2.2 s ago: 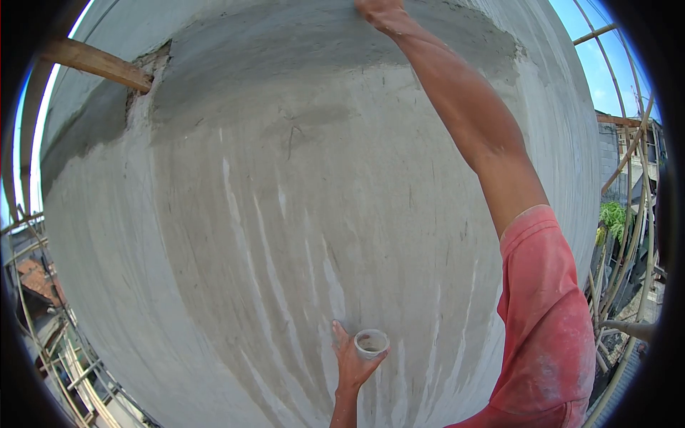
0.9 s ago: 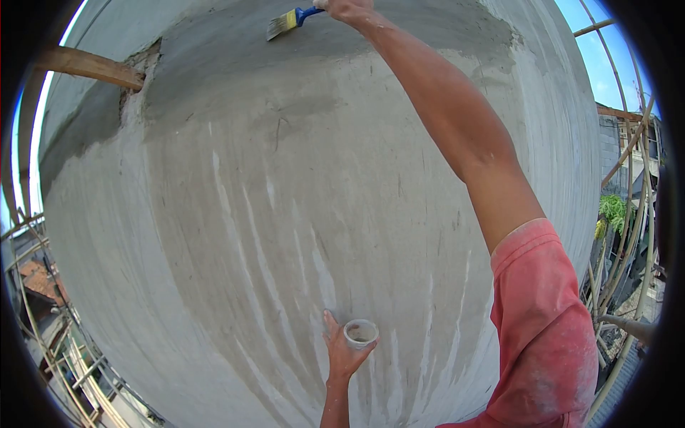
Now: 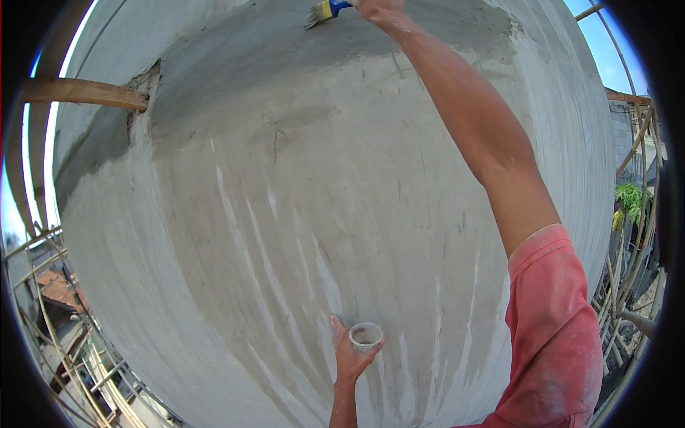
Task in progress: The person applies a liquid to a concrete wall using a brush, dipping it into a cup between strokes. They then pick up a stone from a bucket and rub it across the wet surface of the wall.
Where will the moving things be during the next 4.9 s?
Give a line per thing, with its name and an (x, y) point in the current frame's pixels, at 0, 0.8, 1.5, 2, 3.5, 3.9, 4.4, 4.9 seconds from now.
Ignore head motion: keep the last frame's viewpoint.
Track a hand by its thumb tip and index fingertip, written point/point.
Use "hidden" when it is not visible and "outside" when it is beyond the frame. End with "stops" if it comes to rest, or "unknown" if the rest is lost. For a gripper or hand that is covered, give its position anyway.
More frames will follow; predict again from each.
blue and yellow paintbrush: (336, 6) (463, 288) (443, 366) (443, 381) (459, 366) (465, 363) (500, 325) (570, 132)
clear plastic cup: (366, 337) (374, 351) (416, 390) (432, 397) (433, 393) (443, 385) (439, 360) (420, 294)
left hand: (383, 341)/(363, 331) (391, 355)/(360, 337) (431, 393)/(410, 383) (443, 401)/(423, 388) (448, 397)/(427, 384) (457, 390)/(431, 375) (454, 363)/(437, 352) (434, 301)/(424, 286)
right hand: outside/(363, 2) (496, 284)/(492, 289) (459, 356)/(466, 355) (452, 372)/(459, 365) (467, 353)/(471, 353) (479, 342)/(481, 343) (528, 312)/(516, 320) (587, 141)/(584, 140)

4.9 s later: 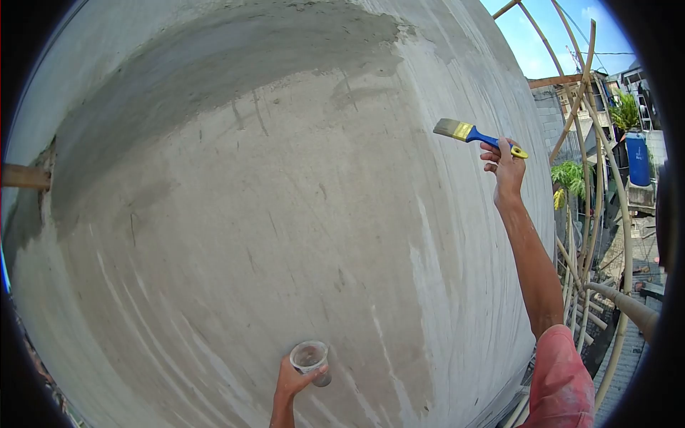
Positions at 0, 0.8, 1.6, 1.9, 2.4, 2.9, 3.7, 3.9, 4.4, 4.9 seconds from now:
blue and yellow paintbrush: (475, 135) hidden (288, 7) (213, 22) (321, 3) (353, 4) (349, 11) (394, 20) (399, 28) (404, 35)
right hand: (501, 140)/(497, 139) outside (289, 13)/(290, 13) (220, 26)/(221, 22) (314, 6)/(319, 2) outside/(362, 1) (364, 3)/(365, 6) (388, 10)/(395, 12) outside (409, 24)/(412, 29)

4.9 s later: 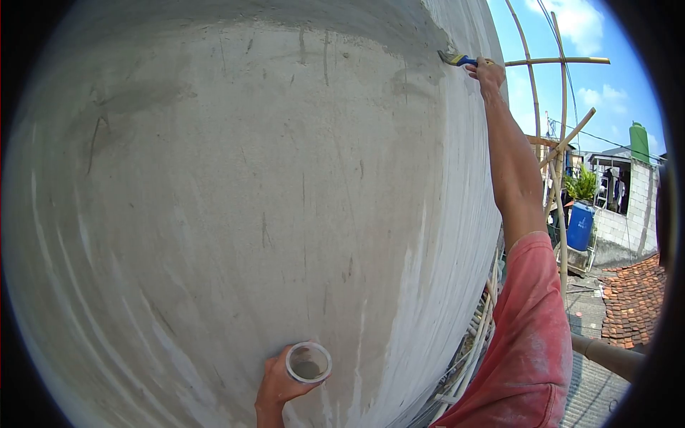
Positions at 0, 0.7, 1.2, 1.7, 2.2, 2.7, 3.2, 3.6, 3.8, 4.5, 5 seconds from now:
blue and yellow paintbrush: (463, 60) (440, 34) (431, 35) (475, 90) (415, 235) (336, 334) (321, 348) (345, 312) (352, 301) (369, 294) (492, 128)
right hand: (475, 55)/(472, 59) (466, 37)/(461, 38) (440, 27)/(442, 30) (490, 87)/(489, 89) (458, 206)/(444, 210) (354, 295)/(352, 293) (323, 315)/(327, 316) (364, 268)/(359, 271) (371, 267)/(364, 272) (400, 272)/(389, 277) (521, 143)/(512, 138)

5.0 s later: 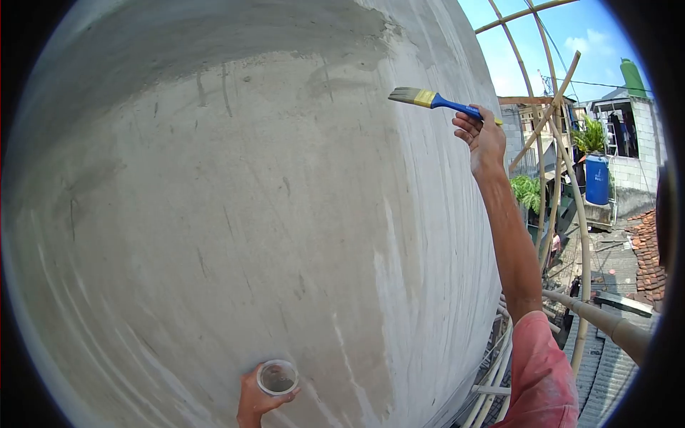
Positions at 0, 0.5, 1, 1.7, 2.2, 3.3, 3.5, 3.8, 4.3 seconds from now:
blue and yellow paintbrush: (440, 102) outside (401, 20) (394, 23) (390, 25) (396, 21) (408, 43) (392, 40) (392, 38)
right hand: (479, 109)/(468, 107) (398, 1)/(393, 4) (412, 18)/(409, 24) (371, 2)/outside (398, 26)/(400, 23) (402, 27)/(407, 22) (420, 48)/(425, 44) (400, 38)/(409, 37) (410, 38)/(417, 49)

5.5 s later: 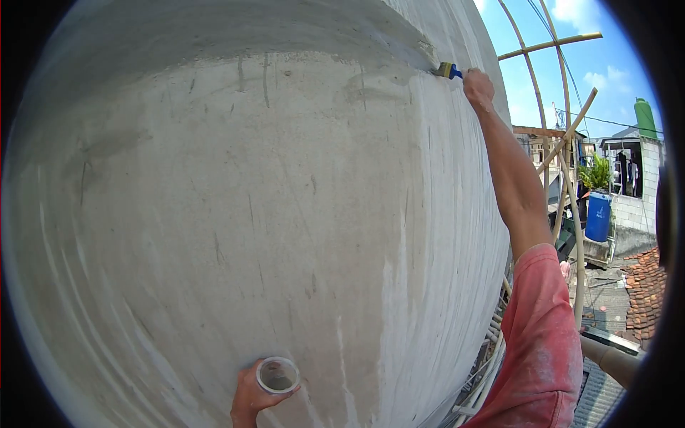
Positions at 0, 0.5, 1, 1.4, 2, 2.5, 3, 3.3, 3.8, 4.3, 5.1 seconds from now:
blue and yellow paintbrush: (454, 72) (364, 21) (461, 283) (466, 392) (445, 421) outside outside outside outside outside (208, 427)
clear plastic cup: (277, 376) (278, 374) (252, 375) (233, 374) (270, 366) (291, 366) outside hidden hidden hidden hidden
right hand: (462, 71)/(465, 76) (393, 26)/(397, 36) unknown

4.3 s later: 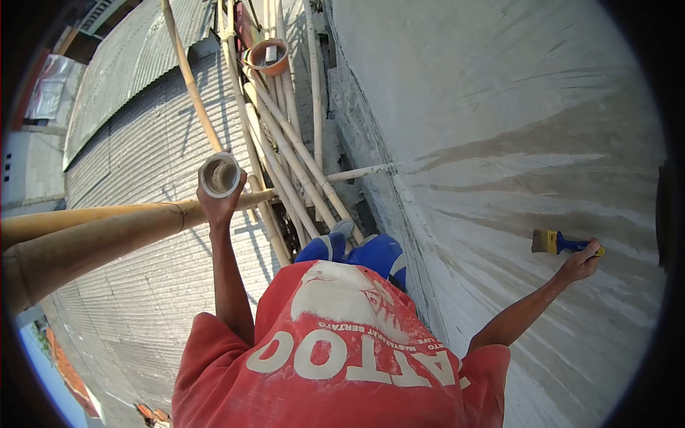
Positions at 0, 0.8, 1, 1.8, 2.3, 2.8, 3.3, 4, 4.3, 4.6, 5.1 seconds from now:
blue and yellow paintbrush: (563, 243) (564, 250) (564, 254) (565, 259) (524, 80) outside outside outside outside outside outside
clear plastic cup: (221, 175) (219, 102) (215, 86) (194, 83) (202, 83) (183, 96) (183, 85) (194, 79) (206, 70) (220, 52) (254, 51)
left hand: (245, 174)/(221, 159) (238, 94)/(217, 94) (231, 79)/(213, 79) (208, 78)/(193, 76) (216, 81)/(200, 74) (198, 91)/(182, 84) (196, 83)/(180, 78) (206, 77)/(190, 71) (216, 71)/(201, 63) (231, 51)/(218, 47) (259, 52)/(252, 49)
right hand: (596, 243)/(588, 239) (596, 241)/(592, 248) (602, 248)/(595, 254) (601, 257)/(595, 263) (569, 65)/(562, 85) outside outside outside outside outside outside

